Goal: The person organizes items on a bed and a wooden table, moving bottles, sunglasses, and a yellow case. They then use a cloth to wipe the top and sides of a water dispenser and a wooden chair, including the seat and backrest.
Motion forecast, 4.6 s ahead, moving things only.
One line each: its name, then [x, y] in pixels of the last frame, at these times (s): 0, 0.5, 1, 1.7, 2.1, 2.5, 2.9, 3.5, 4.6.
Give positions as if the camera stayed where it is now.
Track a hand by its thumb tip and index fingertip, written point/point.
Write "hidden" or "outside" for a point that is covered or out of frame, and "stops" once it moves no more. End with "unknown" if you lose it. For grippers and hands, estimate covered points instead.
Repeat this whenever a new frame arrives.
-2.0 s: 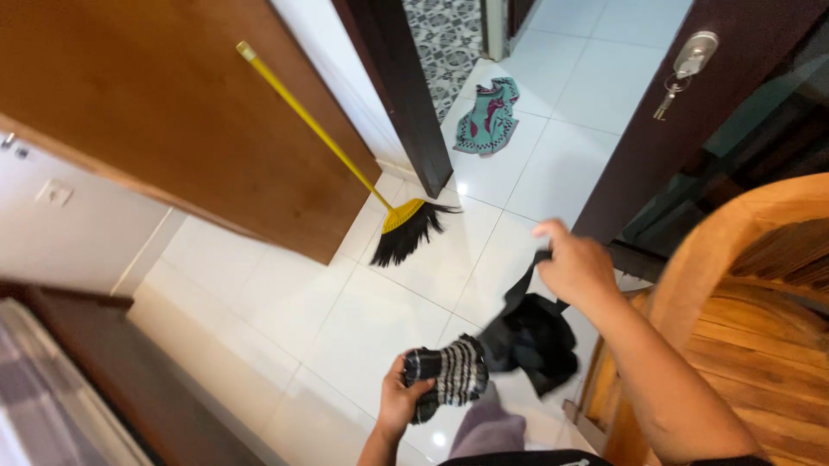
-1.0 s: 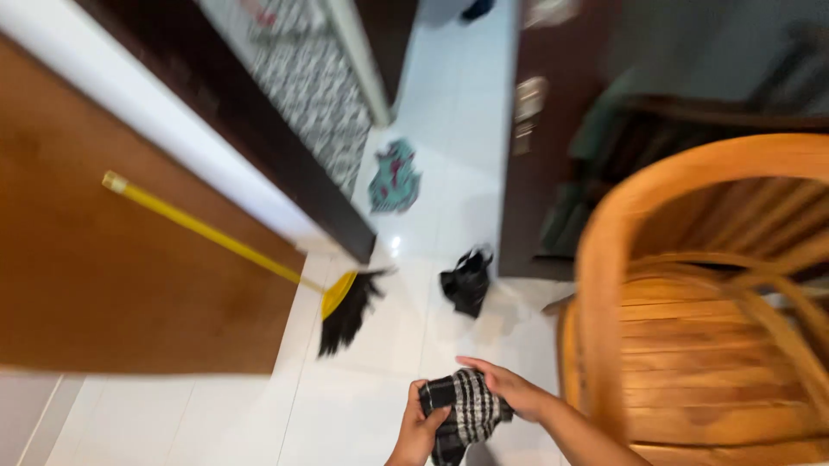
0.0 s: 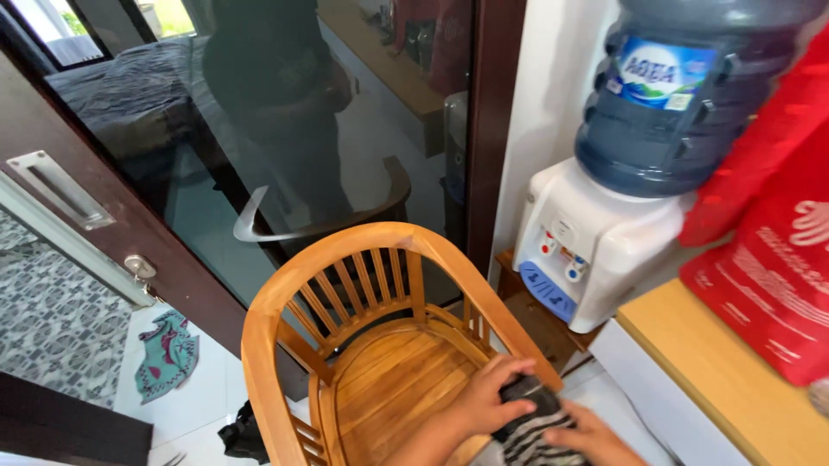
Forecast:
black and white plaid cloth: [536, 425] [733, 197] [691, 60] [624, 153] [789, 114] [803, 68] [737, 129] [728, 165] [530, 210]
left hand: [531, 406]/[533, 361] [521, 305]/[518, 278] [507, 354]/[501, 343] [504, 347]/[504, 343] [501, 343]/[505, 335] [510, 350]/[508, 333] [514, 347]/[510, 328] [515, 346]/[511, 328] [519, 204]/[530, 198]
right hand: [548, 434]/[537, 399] [726, 215]/[755, 192] [674, 122]/[680, 87] [620, 174]/[612, 159] [733, 130]/[788, 128] [761, 103]/[803, 77] [696, 157]/[749, 139] [703, 185]/[706, 181] [736, 55]/[772, 31]

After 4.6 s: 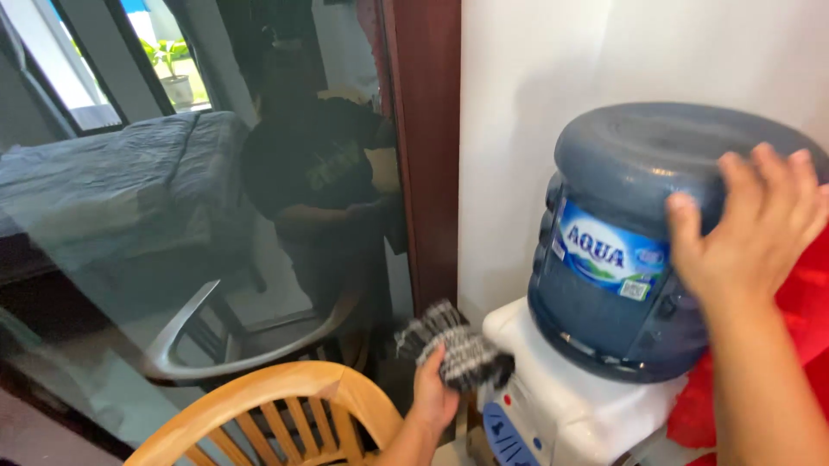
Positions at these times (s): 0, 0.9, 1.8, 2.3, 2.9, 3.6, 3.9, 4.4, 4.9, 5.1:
black and white plaid cloth: [456, 348] [509, 214] [517, 260] [572, 293] [671, 323] [653, 376] [516, 326] [495, 309] [562, 368] [502, 307]
left hand: [442, 341]/[458, 332] [521, 219]/[530, 229] [524, 265]/[533, 273] [573, 313]/[582, 282] [651, 322]/[681, 321] [625, 405]/[625, 394] [514, 351]/[528, 350] [521, 330]/[516, 305] [551, 403]/[572, 394] [503, 332]/[515, 310]
right hand: [674, 214]/[713, 194] [691, 204]/[707, 188] [702, 193]/[721, 175] [700, 206]/[711, 183] [710, 196]/[722, 171] [707, 206]/[712, 182] [706, 208]/[714, 187] [705, 214]/[719, 186] [717, 217]/[716, 200] [716, 217]/[717, 195]

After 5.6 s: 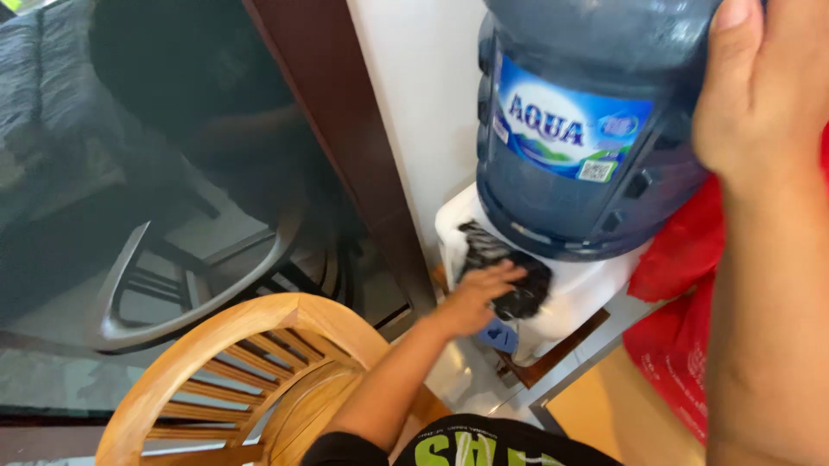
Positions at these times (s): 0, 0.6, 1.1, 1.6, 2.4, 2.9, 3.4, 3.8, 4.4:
black and white plaid cloth: [505, 269] [526, 289] [500, 259] [465, 236] [437, 323] [408, 338] [368, 350] [255, 393] [260, 463]
wooden armchair: [259, 388] [259, 388] [259, 388] [259, 388] [259, 388] [282, 441] outside outside outside
left hand: [487, 293]/[510, 277] [483, 279]/[496, 268] [405, 319]/[399, 315] [403, 327]/[394, 325] [378, 335]/[374, 328] outside outside outside unknown
right hand: [743, 36]/[746, 7] [567, 321]/[585, 302] [490, 304]/[489, 278] [445, 256]/[449, 242] [441, 343]/[446, 298] [407, 336]/[405, 317] [362, 341]/[358, 329] [248, 386]/[244, 375] outside/[242, 428]

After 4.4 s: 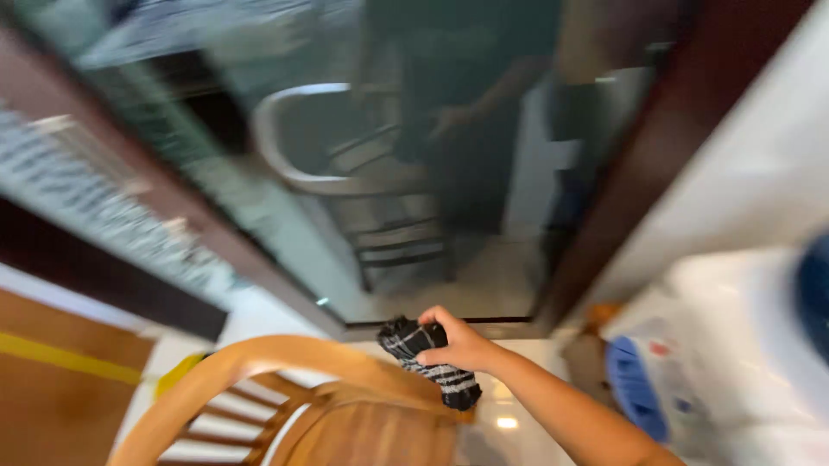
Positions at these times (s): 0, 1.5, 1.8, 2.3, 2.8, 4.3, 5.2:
black and white plaid cloth: [430, 361] outside outside outside outside [721, 279] outside
right hand: [422, 361]/[422, 327] outside outside outside [794, 426]/outside [662, 279]/[690, 269] outside

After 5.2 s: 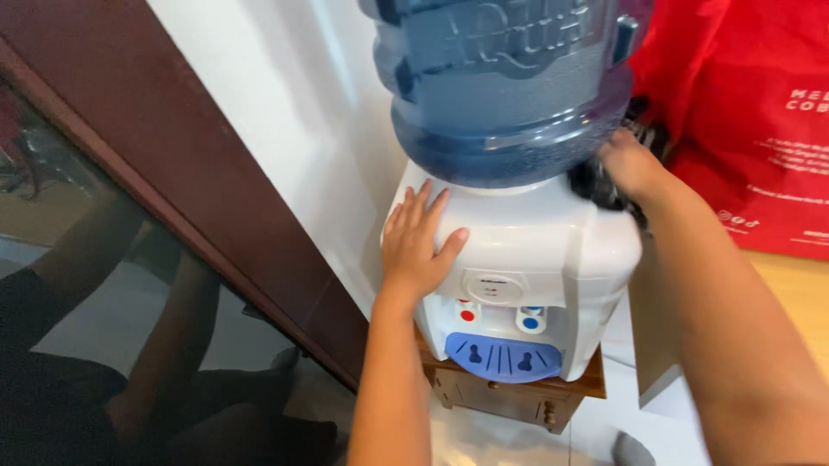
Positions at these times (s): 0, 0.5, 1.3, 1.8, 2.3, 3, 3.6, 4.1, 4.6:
black and white plaid cloth: [611, 168] [587, 209] [579, 331] [439, 249] [399, 235] [458, 321] [473, 359] [479, 387] [453, 341]
left hand: [466, 231]/[446, 192] [432, 205]/[416, 173] [452, 228]/[418, 185] [359, 316]/[352, 286] [363, 357]/[366, 334] [416, 363]/[425, 331] [442, 367]/[444, 335] [435, 373]/[431, 375] [416, 370]/[455, 339]
right hand: [600, 155]/[594, 144] [520, 256]/[540, 217] [557, 340]/[600, 316] [440, 303]/[420, 277] [391, 290]/[391, 271] [489, 289]/[476, 281] [502, 343]/[490, 337] [522, 344]/[517, 345] [478, 339]/[489, 316]

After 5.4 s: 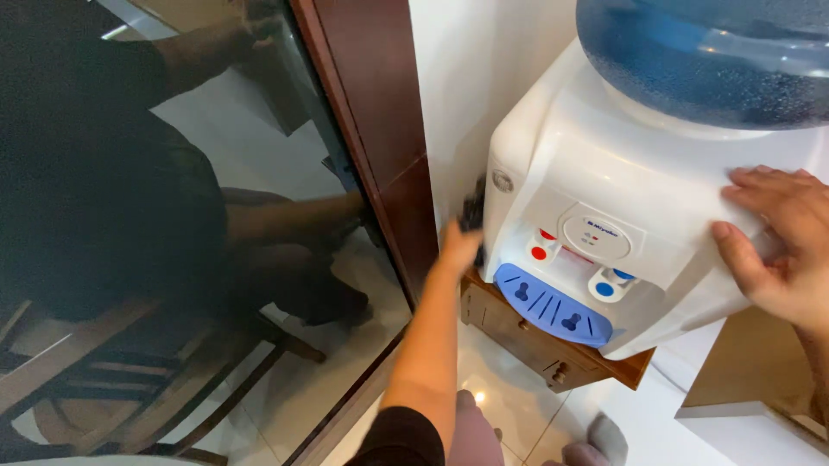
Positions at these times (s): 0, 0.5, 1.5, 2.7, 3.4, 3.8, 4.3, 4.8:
black and white plaid cloth: [474, 215] [502, 190] [530, 299] [764, 216] [786, 198] [562, 93] [564, 101] [556, 94]
left hand: [484, 234]/[468, 214] [509, 221]/[483, 184] [525, 324]/[554, 308] [735, 250]/[776, 239] [725, 261]/[826, 225] [548, 133]/[572, 93] [554, 128]/[562, 92] [551, 118]/[539, 82]
right hand: [720, 227]/[734, 200] [722, 214]/[738, 196] [708, 191]/[714, 176] outside outside outside/[814, 141] outside/[795, 145] [824, 163]/[788, 143]

